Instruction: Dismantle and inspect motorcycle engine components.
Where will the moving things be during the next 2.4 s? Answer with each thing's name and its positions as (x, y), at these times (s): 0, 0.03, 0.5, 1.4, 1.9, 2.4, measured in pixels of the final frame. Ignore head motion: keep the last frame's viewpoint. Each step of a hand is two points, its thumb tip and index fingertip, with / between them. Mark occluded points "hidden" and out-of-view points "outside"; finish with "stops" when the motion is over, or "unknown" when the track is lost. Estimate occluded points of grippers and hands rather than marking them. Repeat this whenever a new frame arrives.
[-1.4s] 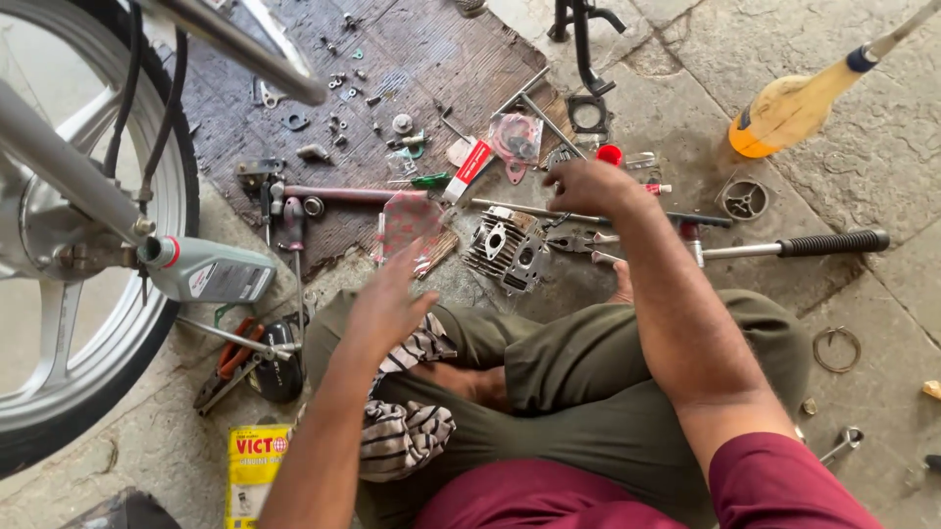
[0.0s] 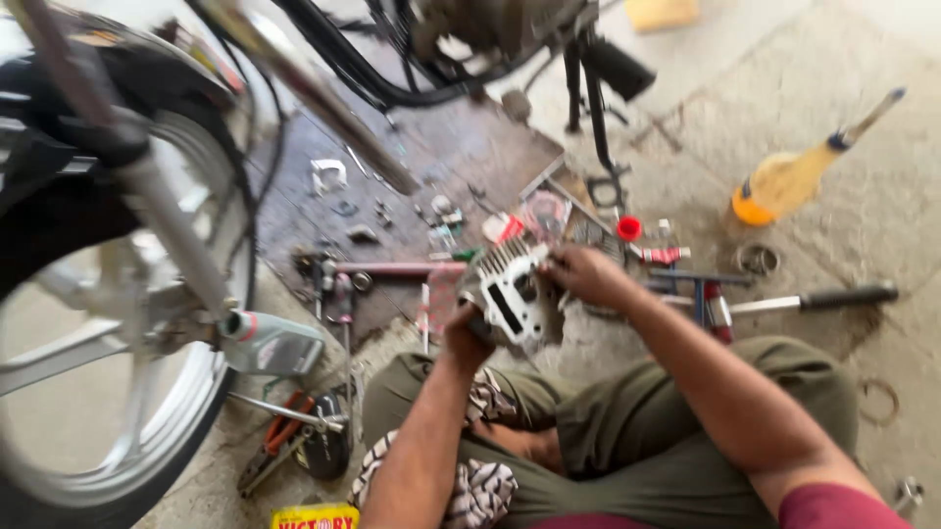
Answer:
finned metal cylinder head: (513, 295) (512, 297) (416, 330) (200, 486) (248, 410) (258, 296)
left hand: (473, 303)/(486, 269) (467, 310)/(484, 269) (373, 371)/(396, 331) outside/(164, 473) (214, 485)/(214, 403) (217, 348)/(211, 319)
right hand: (541, 266)/(551, 268) (540, 268)/(550, 271) (619, 353)/(609, 323) (410, 264)/(398, 266) (485, 271)/(444, 196) (385, 288)/(363, 189)

